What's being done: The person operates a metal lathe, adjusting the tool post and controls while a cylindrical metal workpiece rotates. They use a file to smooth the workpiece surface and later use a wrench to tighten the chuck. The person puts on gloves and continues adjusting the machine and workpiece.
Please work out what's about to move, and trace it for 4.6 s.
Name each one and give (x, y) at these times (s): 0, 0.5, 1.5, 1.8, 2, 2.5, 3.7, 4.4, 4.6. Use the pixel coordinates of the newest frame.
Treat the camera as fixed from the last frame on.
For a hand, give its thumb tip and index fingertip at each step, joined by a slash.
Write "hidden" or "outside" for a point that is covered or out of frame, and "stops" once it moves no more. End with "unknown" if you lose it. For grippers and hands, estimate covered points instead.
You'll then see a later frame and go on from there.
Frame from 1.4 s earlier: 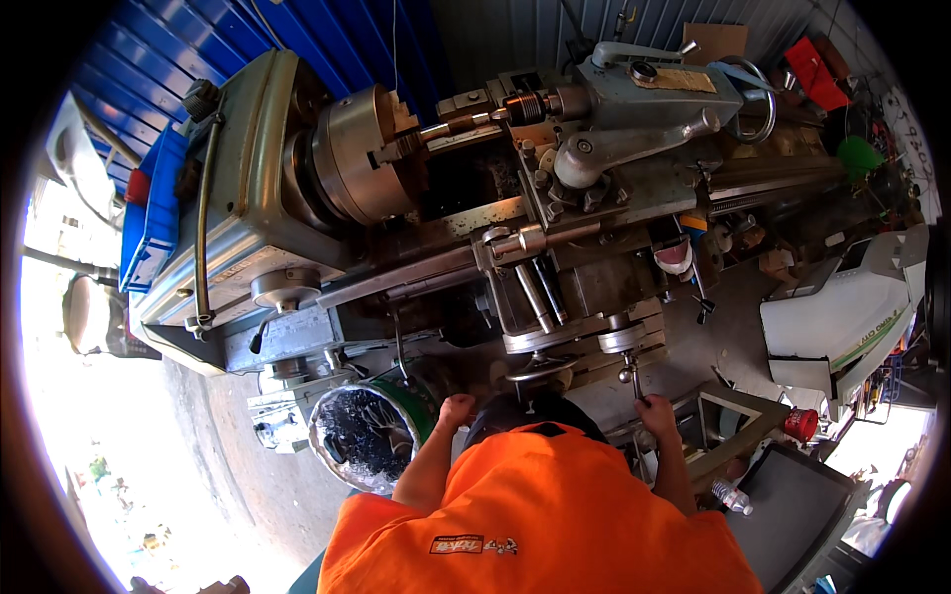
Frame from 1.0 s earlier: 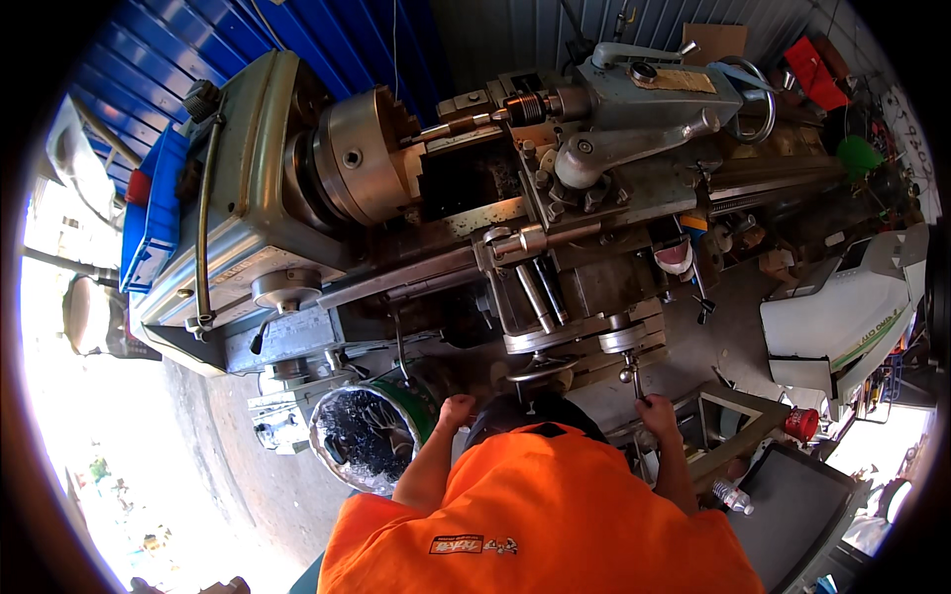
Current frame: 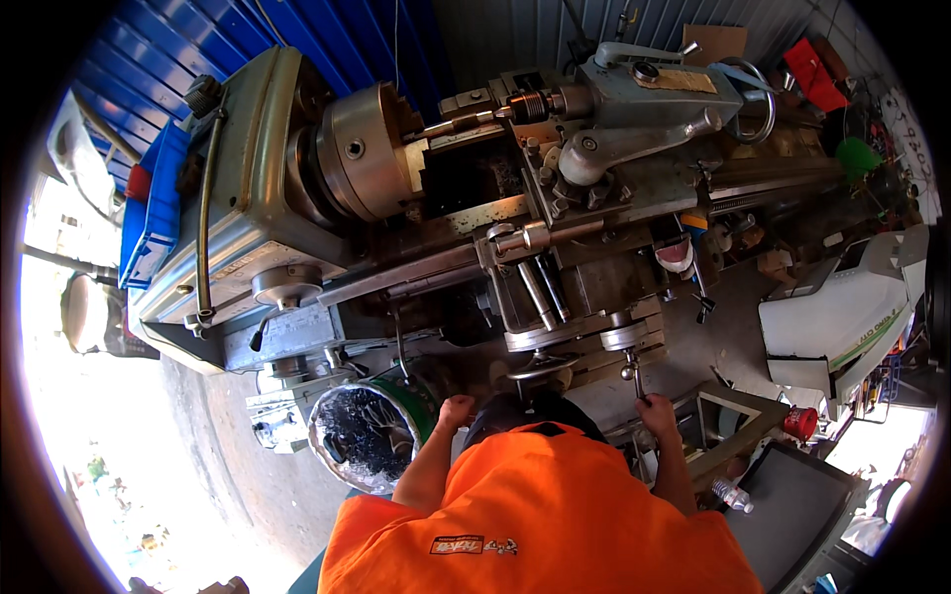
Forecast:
left hand: (473, 398)/(474, 400) (473, 399)/(473, 400) (473, 397)/(474, 399) (472, 397)/(473, 399) (473, 397)/(474, 399) (485, 397)/(482, 404) (531, 392)/(516, 394) (526, 395)/(511, 399) (523, 394)/(507, 395)
right hand: (637, 402)/(643, 404) (636, 402)/(643, 404) (636, 401)/(644, 404) (635, 401)/(644, 404) (633, 403)/(644, 406) (632, 404)/(643, 406) (658, 385)/(666, 383) stops

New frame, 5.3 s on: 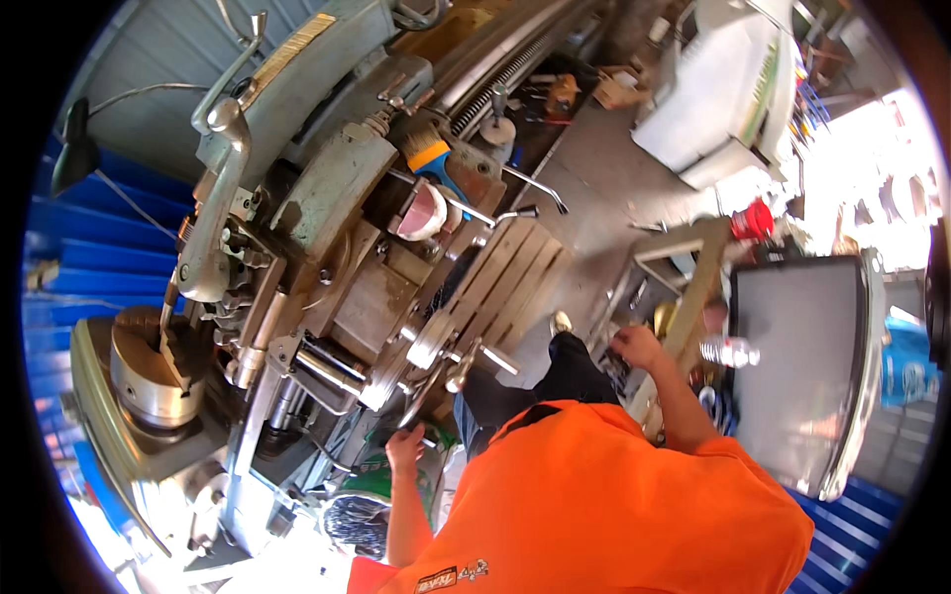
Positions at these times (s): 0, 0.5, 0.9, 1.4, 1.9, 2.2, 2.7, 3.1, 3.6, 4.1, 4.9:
blue-coated grey work glove: hidden (706, 420) (706, 420) (706, 420) (714, 422) (682, 390) (619, 255) (599, 173) (564, 71) (538, 26) (480, 43)
blue-coated grey work glove: hidden (717, 412) (717, 412) (717, 412) (726, 413) (688, 385) (630, 251) (623, 169) (624, 114) (586, 52) (560, 85)
left hand: (420, 427)/(417, 439) (506, 383)/(475, 343) (581, 387)/(581, 363) (571, 458)/(575, 434) (591, 463)/(597, 444) (680, 428)/(678, 408) (622, 271)/(614, 260) (613, 176)/(605, 180) (582, 52)/(587, 57) outside outside/(497, 3)
right hand: (610, 340)/(616, 341) (613, 316)/(620, 297) (657, 451)/(664, 443) (711, 436)/(714, 435) (727, 434)/(730, 430) (690, 401)/(686, 396) (637, 265)/(630, 259) (629, 168)/(630, 153) (613, 105)/(621, 108) (590, 59)/(599, 52) (557, 52)/(572, 52)

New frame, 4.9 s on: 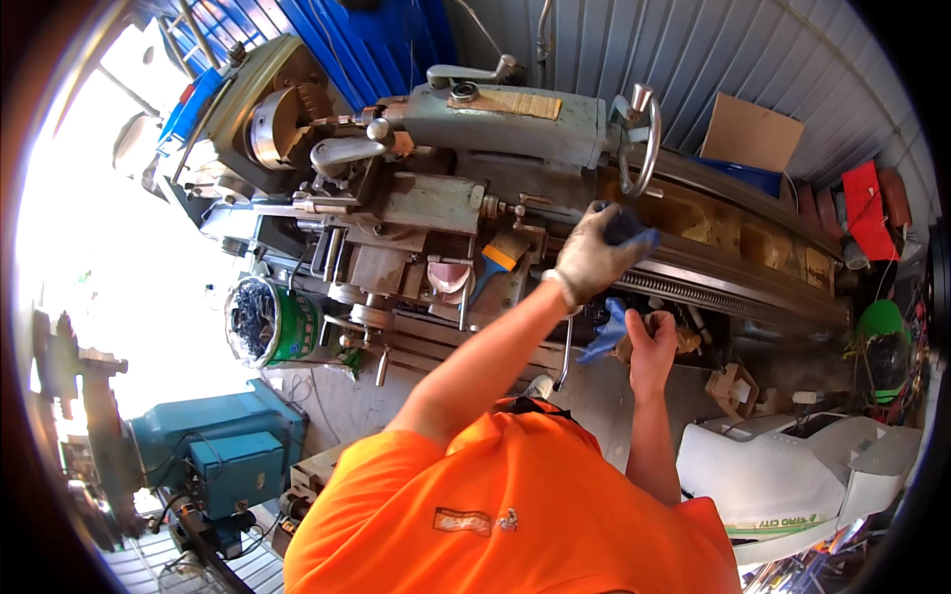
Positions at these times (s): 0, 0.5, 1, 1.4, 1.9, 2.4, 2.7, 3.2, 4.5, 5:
grey tailstock locking lever: (468, 73) (468, 73) (468, 73) (468, 73) (468, 73) (468, 73) (468, 73) (468, 73) (452, 72) (392, 87)
blue-coated grey work glove: (612, 333) (585, 372) (566, 365) (596, 334) (628, 320) (661, 310) (641, 308) (664, 298) hidden hidden
left hand: (647, 257)/(635, 238) (587, 394)/(580, 370) (570, 384)/(568, 383) (565, 373)/(551, 369) (596, 394)/(593, 382) (629, 377)/(619, 368) (629, 377)/(622, 364) (629, 377)/(617, 366) (522, 24)/(515, 25) (381, 66)/(365, 74)
right hand: (627, 315)/(639, 328) (597, 359)/(591, 348) (590, 369)/(587, 360) (606, 362)/(597, 366) (651, 306)/(630, 298) (664, 282)/(649, 269) (654, 278)/(644, 270) (697, 264)/(666, 242) (605, 239)/(592, 232) (604, 251)/(594, 250)

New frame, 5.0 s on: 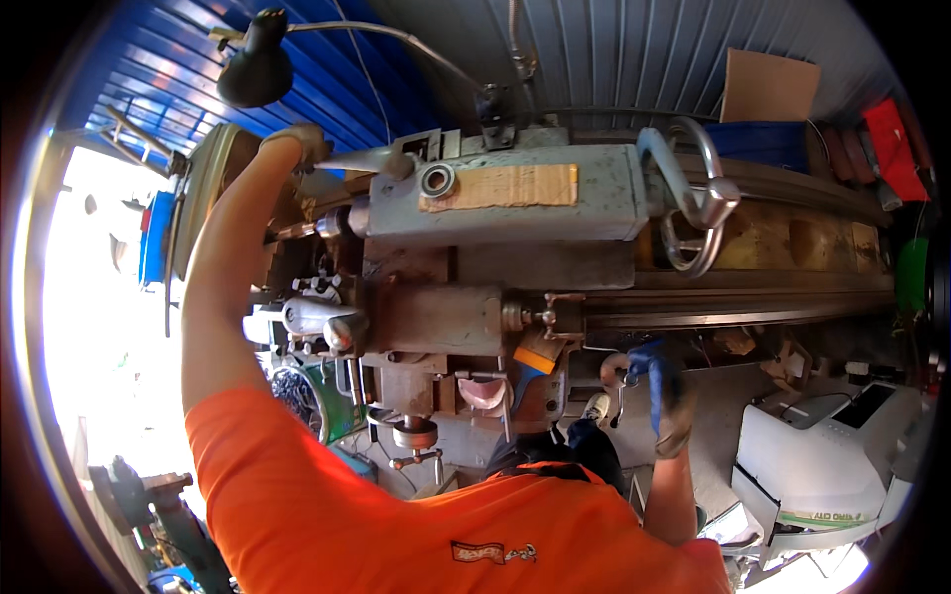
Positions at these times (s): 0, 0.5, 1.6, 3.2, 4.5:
grey tailstock locking lever: (354, 160) (397, 176) (407, 116) stops
left hand: (328, 147)/(314, 159) (441, 227)/(420, 197) (773, 226)/(756, 158) (534, 404)/(534, 378) (390, 247)/(369, 240)
right hand: (657, 365)/(645, 359) (679, 351)/(663, 341) (695, 182)/(692, 164) (677, 140)/(676, 117) (749, 202)/(750, 194)

